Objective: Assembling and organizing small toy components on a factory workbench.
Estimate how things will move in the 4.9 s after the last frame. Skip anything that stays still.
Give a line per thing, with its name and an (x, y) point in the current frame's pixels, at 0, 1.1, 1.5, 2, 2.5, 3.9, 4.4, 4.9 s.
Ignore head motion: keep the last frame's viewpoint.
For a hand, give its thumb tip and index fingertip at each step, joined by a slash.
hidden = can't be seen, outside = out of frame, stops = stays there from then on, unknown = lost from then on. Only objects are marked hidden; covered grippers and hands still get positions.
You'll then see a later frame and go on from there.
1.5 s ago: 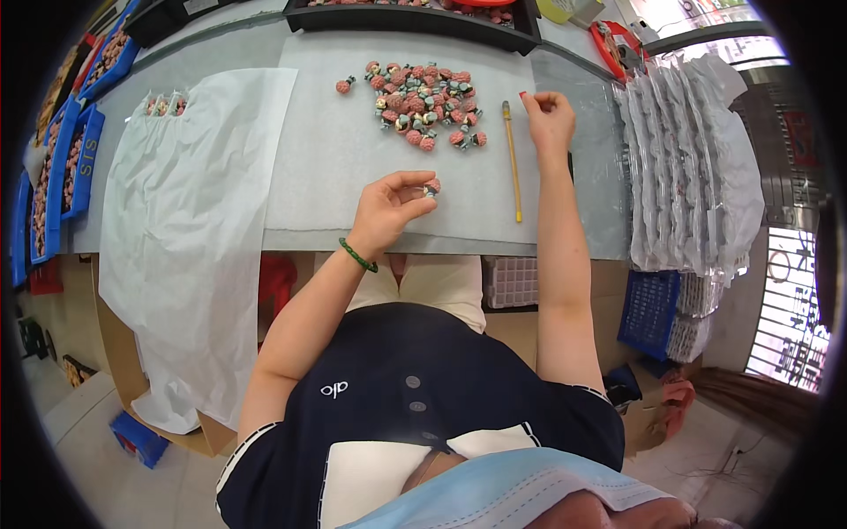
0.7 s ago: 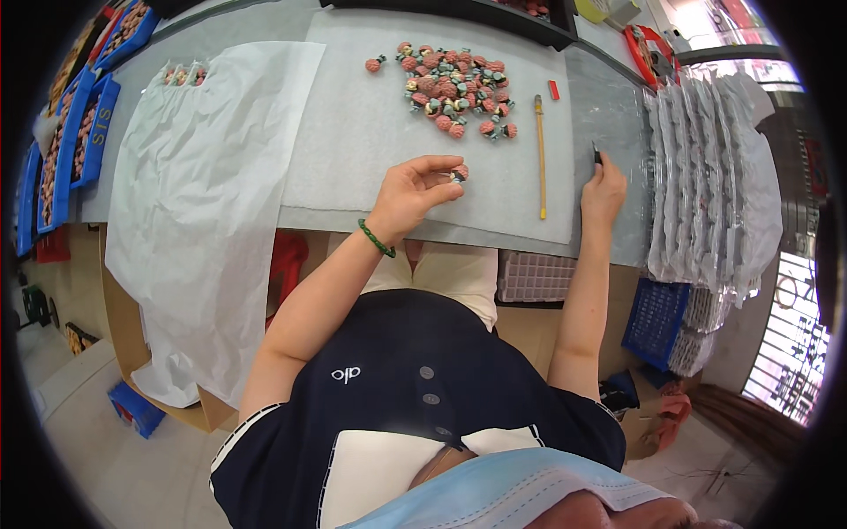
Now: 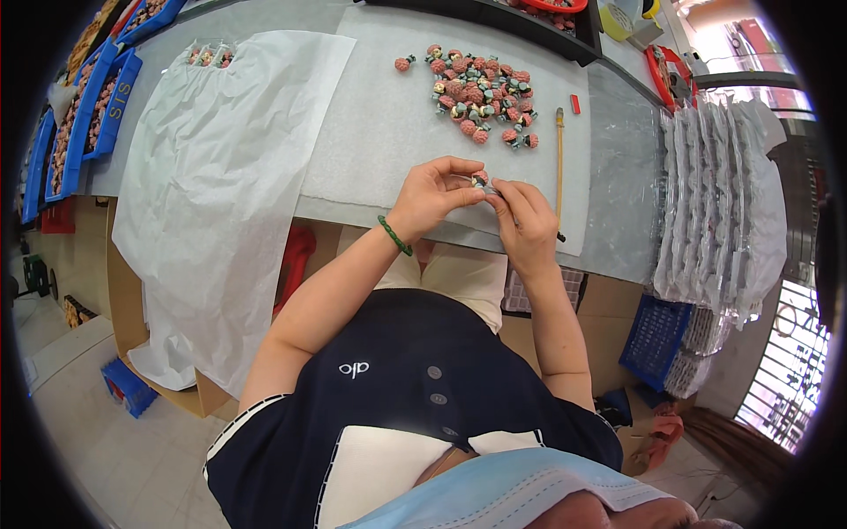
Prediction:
black craft knife: (525, 214) (525, 221) (524, 222) (539, 219) (620, 210) (618, 224) stops
pink-haired figurine: (479, 180) (482, 188) (483, 189) (483, 190) (495, 193) hidden (463, 214) (469, 207)
pink-haired figurine: (528, 140) (528, 140) (528, 140) (528, 140) (528, 140) (485, 219) (484, 221) (484, 228)
right hand: (494, 196)/(500, 181) (495, 201)/(500, 186) (495, 202)/(500, 188) (516, 199)/(520, 183) (617, 187)/(624, 175) (500, 234)/(501, 221) (494, 244)/(509, 227) (500, 249)/(515, 232)

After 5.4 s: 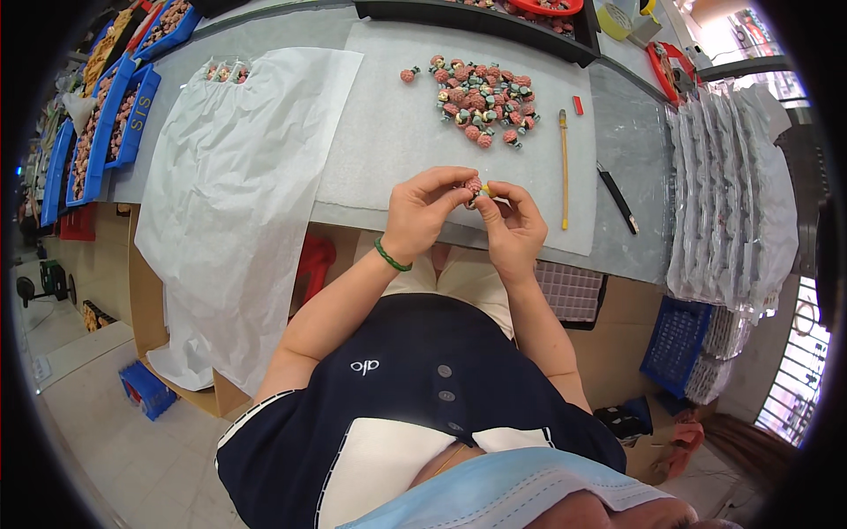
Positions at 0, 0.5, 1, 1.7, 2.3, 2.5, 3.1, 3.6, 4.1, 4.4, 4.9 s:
pink-haired figurine: (468, 202) (320, 97) (254, 82) (264, 93) stops
pink-haired figurine: (475, 188) (336, 84) (258, 74) (267, 89) stops
pink-haired figurine: (409, 74) (409, 74) (409, 74) (409, 74) (468, 180) (466, 196) (447, 188) (444, 183) (440, 179) (438, 176) hidden
pink-haired figurine: (511, 138) (511, 138) (511, 138) (511, 138) (511, 138) (511, 138) (511, 149) (480, 183) (471, 196) (459, 207) (449, 193)
left hand: (465, 196)/(472, 172) (264, 97)/(259, 71) (234, 70)/(227, 61) (374, 51)/(361, 38) (493, 176)/(499, 161) (479, 189)/(487, 176) (449, 171)/(458, 160) (455, 162)/(467, 163) (449, 179)/(465, 174) (423, 170)/(436, 156) (382, 169)/(400, 162)
right hand: (480, 201)/(489, 185) (436, 195)/(422, 194) (440, 168)/(426, 163) (492, 175)/(482, 171) (518, 192)/(511, 180) (496, 203)/(493, 190) (506, 166)/(515, 154) (490, 178)/(482, 177) (472, 200)/(475, 186) (455, 202)/(458, 187) (418, 196)/(429, 169)

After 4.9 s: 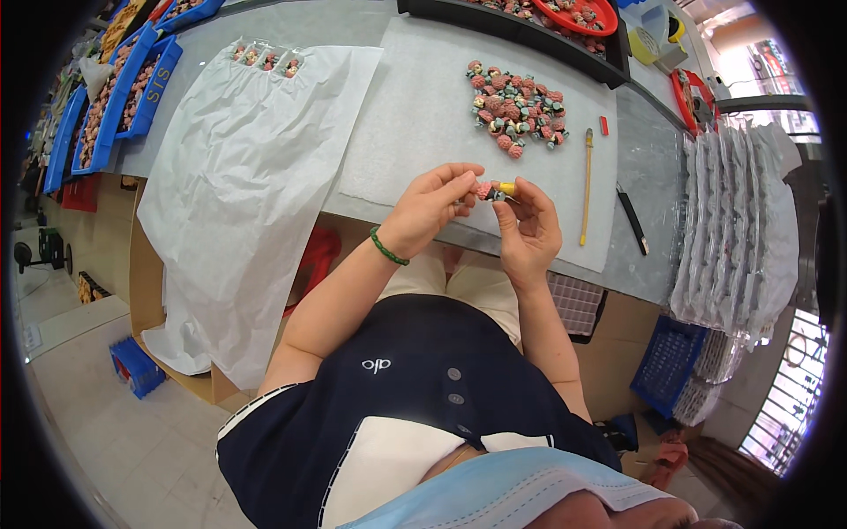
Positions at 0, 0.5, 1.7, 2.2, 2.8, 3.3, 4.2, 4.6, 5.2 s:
pink-haired figurine: hidden hidden hidden hidden (471, 178) (458, 167) hidden hidden (324, 59)
pink-haired figurine: (490, 192) (484, 192) (487, 197) (493, 193) (483, 196) (467, 167) hidden hidden (327, 51)
pink-haired figurine: (515, 151) (515, 151) (515, 151) (515, 151) (515, 151) (515, 151) (515, 151) (522, 141) (495, 196)
left hand: (464, 173)/(479, 166) (470, 181)/(481, 180) (470, 185)/(483, 183) (467, 180)/(479, 178) (415, 185)/(431, 165) (386, 170)/(391, 127) (360, 68)/(330, 41) (395, 60)/(364, 29) (520, 193)/(529, 192)
right hand: (497, 205)/(512, 181) (585, 172)/(594, 157) (536, 166)/(533, 162) (555, 180)/(556, 157) (428, 193)/(433, 182) (423, 160)/(413, 163) (487, 172)/(489, 165) (552, 159)/(557, 141) (538, 196)/(530, 184)

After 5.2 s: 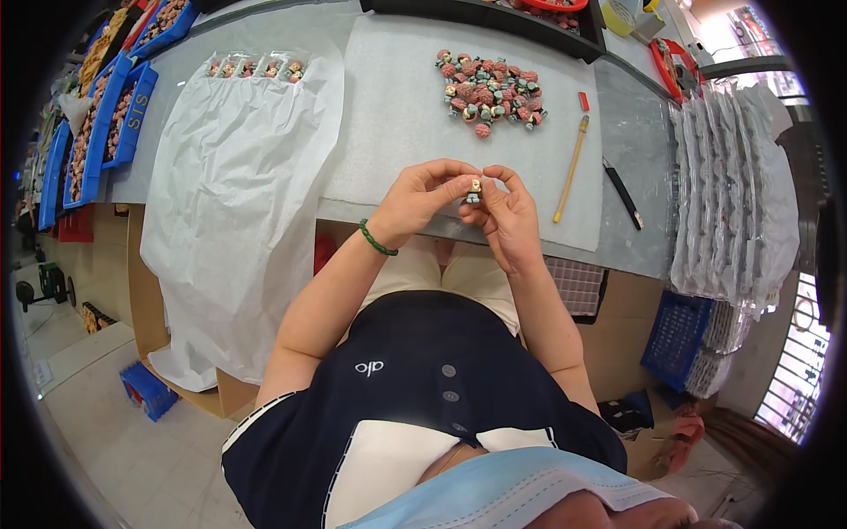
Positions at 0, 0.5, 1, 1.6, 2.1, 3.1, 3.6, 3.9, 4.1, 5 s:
pink-haired figurine: (474, 190) (466, 181) (448, 175) hidden hidden hidden (296, 145) (152, 94) (177, 90) (200, 96)
pink-haired figurine: (483, 128) (483, 128) (483, 128) (471, 185) (464, 185) (449, 191) (336, 134) (159, 86) (167, 87) (202, 90)
left hand: (468, 179)/(480, 177) (453, 175)/(461, 164) (431, 161)/(446, 155) (447, 167)/(460, 165) (452, 171)/(458, 170) (407, 190)/(414, 160) (224, 176)/(229, 141) (140, 96)/(134, 96) (165, 91)/(161, 90) (48, 259)/(49, 241)
right hand: (491, 180)/(483, 169) (467, 194)/(474, 183) (484, 146)/(487, 134) (470, 163)/(465, 158) (465, 189)/(464, 179) (425, 203)/(432, 171) (325, 200)/(329, 183) (326, 188)/(329, 177) (337, 173)/(340, 162) (417, 188)/(420, 178)

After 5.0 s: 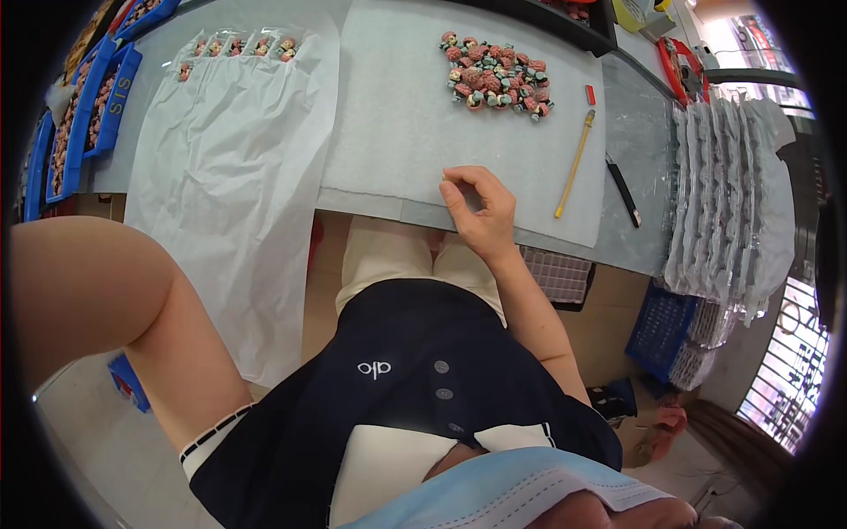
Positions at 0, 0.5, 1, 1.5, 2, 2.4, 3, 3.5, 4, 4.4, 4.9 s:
pile of pink-haired figurines: (495, 77) (495, 77) (495, 77) (506, 103) (505, 93) stops
pink-haired figurine: hidden hidden hidden hidden (488, 127) (469, 157) (462, 171) (457, 178) (453, 186) (450, 168) (331, 99)
pink-haired figurine: hidden hidden hidden hidden hidden (509, 139) (509, 139) (497, 153) (482, 180) (475, 185) (440, 198)
right hand: (442, 186)/(446, 174) (465, 191)/(467, 178) (555, 62)/(561, 47) (545, 72)/(542, 61) (510, 138)/(517, 127) (481, 171)/(478, 158) (466, 194)/(480, 176) (499, 167)/(508, 153) (490, 195)/(499, 178) (481, 201)/(491, 179) (441, 196)/(450, 181)

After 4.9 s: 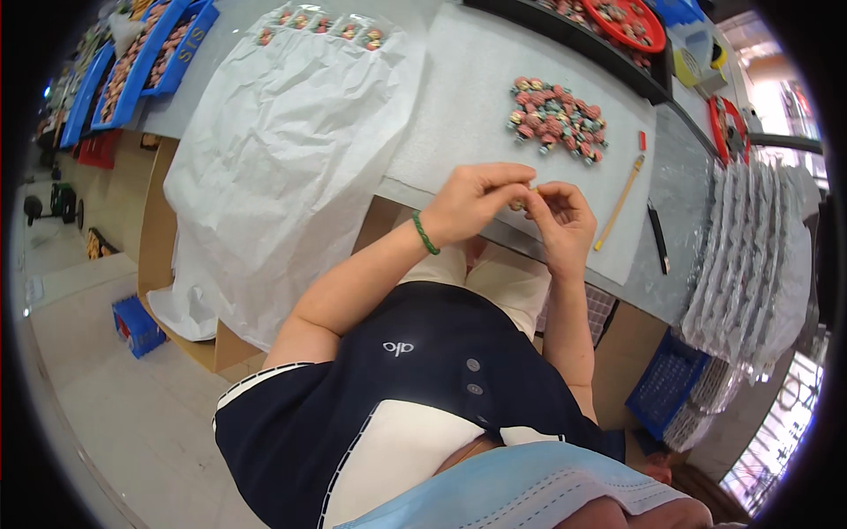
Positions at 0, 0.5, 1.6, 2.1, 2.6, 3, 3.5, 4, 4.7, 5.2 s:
pink-haired figurine: (425, 95) (341, 30) (289, 46) stops
pink-haired figurine: (517, 202) (347, 21) (292, 41) stops
pink-haired figurine: (523, 132) (523, 132) (523, 132) (522, 153) (518, 184) (485, 168) (486, 175) (487, 181) (414, 98) (355, 44)
pink-haired figurine: (547, 143) (547, 143) (547, 143) (547, 143) (547, 143) (531, 156) (511, 174) (513, 184) (511, 180) (370, 37)
left hand: (518, 195)/(530, 174) (332, 30)/(325, 10) (559, 127)/(565, 114) (569, 163)/(568, 153) (540, 187)/(548, 176) (510, 165)/(518, 159) (511, 171)/(520, 173) (503, 180)/(523, 171) (513, 205)/(526, 170) (336, 56)/(333, 28)
right hand: (531, 198)/(539, 187) (508, 186)/(508, 180) (562, 204)/(564, 197) (572, 207)/(574, 197) (549, 209)/(559, 200) (542, 156)/(551, 144) (532, 187)/(520, 181) (532, 205)/(540, 190) (525, 200)/(532, 186) (506, 193)/(501, 185)

